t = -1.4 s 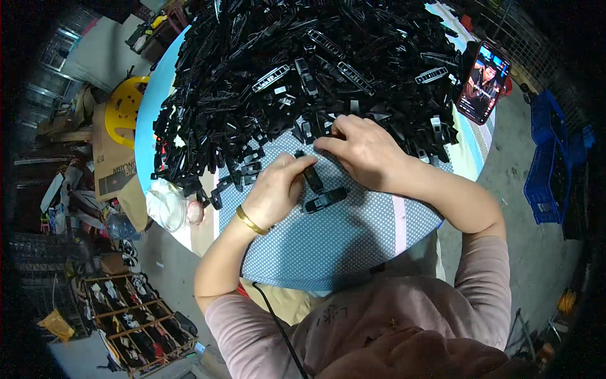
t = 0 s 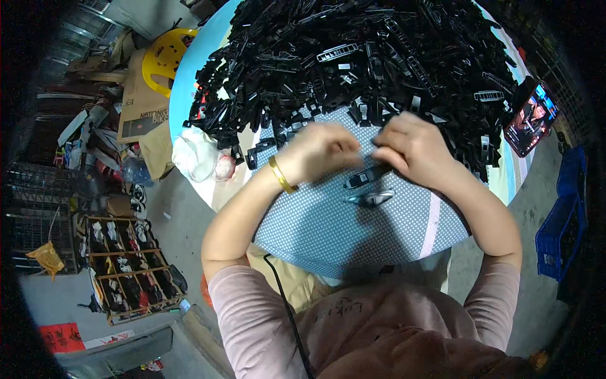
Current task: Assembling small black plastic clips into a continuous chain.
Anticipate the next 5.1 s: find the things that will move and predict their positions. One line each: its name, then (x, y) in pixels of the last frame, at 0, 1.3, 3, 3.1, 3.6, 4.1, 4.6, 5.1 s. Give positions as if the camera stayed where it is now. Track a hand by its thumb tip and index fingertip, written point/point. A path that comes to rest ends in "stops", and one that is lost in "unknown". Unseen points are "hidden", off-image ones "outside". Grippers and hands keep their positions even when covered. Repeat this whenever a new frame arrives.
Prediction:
black plastic clip: hidden (358, 141) (369, 158) (371, 156) (374, 164) (387, 191) stops
left hand: (355, 153)/(350, 141) (351, 148)/(355, 132) (358, 170)/(354, 157) (361, 170)/(353, 158) (366, 175)/(359, 161) (345, 115)/(349, 92) (321, 107)/(314, 99) (364, 141)/(363, 144)
right hand: (382, 157)/(383, 138) (392, 158)/(384, 135) (391, 166)/(389, 150) (391, 162)/(388, 146) (386, 172)/(382, 157) (407, 128)/(402, 111) (392, 134)/(383, 120) (407, 146)/(399, 131)

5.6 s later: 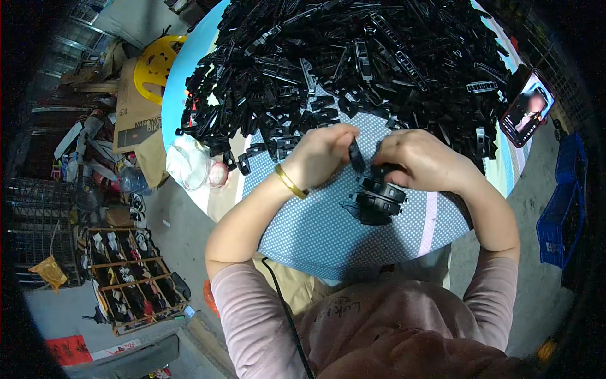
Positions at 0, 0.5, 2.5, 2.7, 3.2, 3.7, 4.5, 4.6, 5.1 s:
black plastic clip: (356, 156) (362, 155) (375, 186) stops
black plastic clip: hidden hidden hidden (360, 144) (344, 151) (365, 151) (375, 173) stops
black plastic clip: (363, 61) (363, 61) (363, 61) (363, 61) (363, 61) (363, 61) (363, 61) (367, 66) (362, 99)
left hand: (351, 149)/(353, 134) (352, 162)/(348, 149) (342, 99)/(343, 91) (353, 143)/(356, 132) (353, 147)/(354, 134) (361, 156)/(358, 142) (374, 121)/(363, 102) (378, 86)/(362, 59) (344, 111)/(344, 90)
right hand: (390, 174)/(380, 162) (390, 164)/(388, 148) (400, 102)/(399, 93) (390, 120)/(387, 109) (374, 157)/(371, 143) (382, 152)/(378, 134) (386, 126)/(386, 100) (387, 127)/(384, 104) (386, 134)/(386, 127)

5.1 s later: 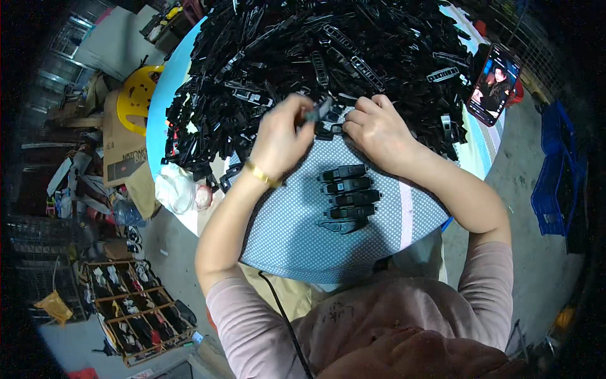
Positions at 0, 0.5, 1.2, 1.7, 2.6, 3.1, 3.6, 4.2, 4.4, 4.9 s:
black plastic clip: (320, 109) (326, 156) (323, 156) (323, 157) (339, 188) stops
black plastic clip: hidden hidden hidden hidden hidden (318, 160) (313, 161) (325, 167) (341, 175) (340, 179)
left hand: (309, 123)/(306, 103) (320, 168)/(320, 154) (323, 167)/(316, 153) (326, 168)/(319, 157) (272, 111)/(270, 100) (318, 155)/(325, 148) (324, 165)/(319, 151) (337, 178)/(330, 167) (343, 168)/(339, 159) (357, 76)/(365, 64)
right hand: (353, 138)/(352, 131) (355, 136)/(349, 120) (357, 155)/(349, 141) (350, 159)/(345, 144) (341, 154)/(333, 143) (352, 162)/(343, 156) (354, 160)/(351, 147) (355, 169)/(352, 157) (352, 142)/(360, 130) (364, 126)/(360, 111)

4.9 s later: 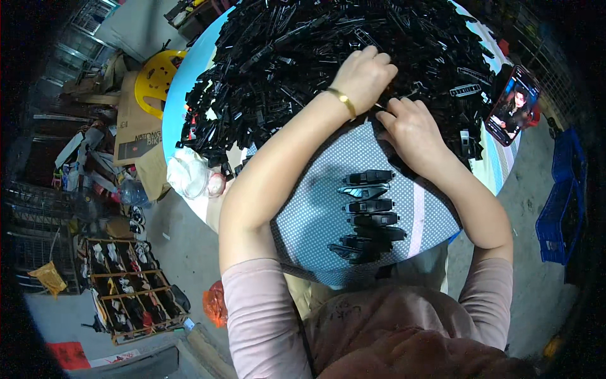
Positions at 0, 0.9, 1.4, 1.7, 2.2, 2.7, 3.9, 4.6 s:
black plastic clip: hidden (338, 146) (344, 154) (348, 154) (358, 167) (371, 195) stops
black plastic clip: hidden hidden hidden hidden hidden hidden (351, 155) (354, 170)
left hand: (383, 82)/(392, 71) (345, 155)/(348, 132) (348, 160)/(348, 144) (343, 164)/(340, 151) (351, 175)/(350, 163) (300, 108)/(302, 94) (345, 165)/(343, 149) (310, 173)/(295, 140)
right hand: (386, 132)/(383, 117) (387, 155)/(369, 139) (361, 154)/(354, 142) (372, 161)/(368, 145) (373, 172)/(372, 160) (364, 143)/(363, 134) (379, 162)/(375, 147) (369, 166)/(373, 151)

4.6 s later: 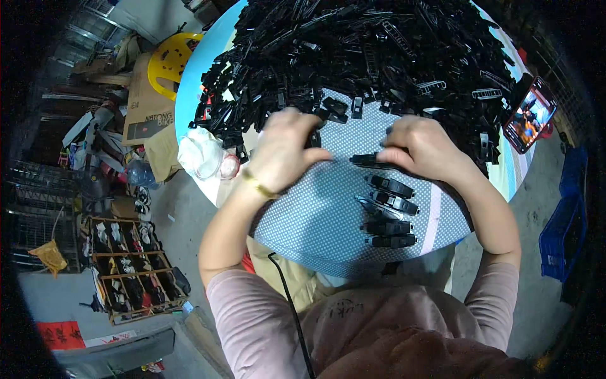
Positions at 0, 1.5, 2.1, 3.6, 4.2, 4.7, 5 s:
black plastic clip: (373, 161) (371, 171) (393, 191) stops
black plastic clip: hidden hidden (374, 152) (368, 153) (370, 172) stops
left hand: (327, 162)/(314, 127) (345, 115)/(343, 93) (369, 180)/(374, 163) (352, 170)/(353, 155) (362, 176)/(359, 158) (332, 130)/(327, 98) (357, 169)/(360, 141)
right hand: (388, 159)/(392, 144) (385, 176)/(382, 161) (399, 157)/(389, 145) (393, 165)/(392, 152) (385, 152)/(381, 130) (395, 134)/(393, 117) (386, 158)/(392, 145)

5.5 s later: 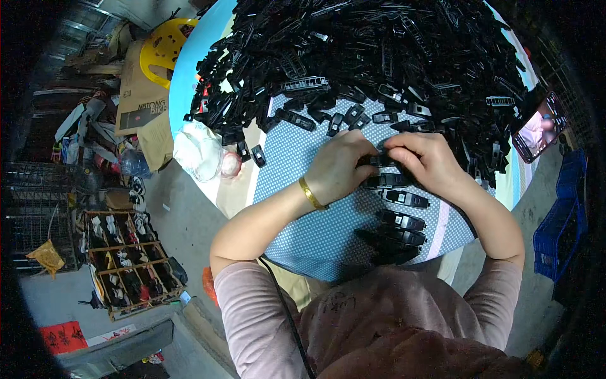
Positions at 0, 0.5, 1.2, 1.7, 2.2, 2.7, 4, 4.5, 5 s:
black plastic clip: (379, 160) (383, 158) (397, 182) stops
black plastic clip: hidden hidden hidden (380, 143) (377, 150) (360, 152) (383, 173) stops
black plastic clip: hidden hidden hidden hidden hidden hidden hidden (316, 108) (378, 146)
left hand: (372, 172)/(372, 156) (370, 172)/(368, 154) (301, 94)/(303, 71) (361, 138)/(369, 130) (368, 159)/(374, 142) (364, 157)/(365, 138) (329, 117)/(324, 108) (311, 116)/(305, 101) (367, 159)/(369, 144)
right hand: (392, 154)/(389, 144) (409, 167)/(409, 152) (403, 142)/(396, 124) (410, 148)/(410, 128) (395, 156)/(389, 136) (397, 165)/(389, 152) (396, 160)/(390, 138) (398, 148)/(390, 134) (403, 144)/(396, 116)

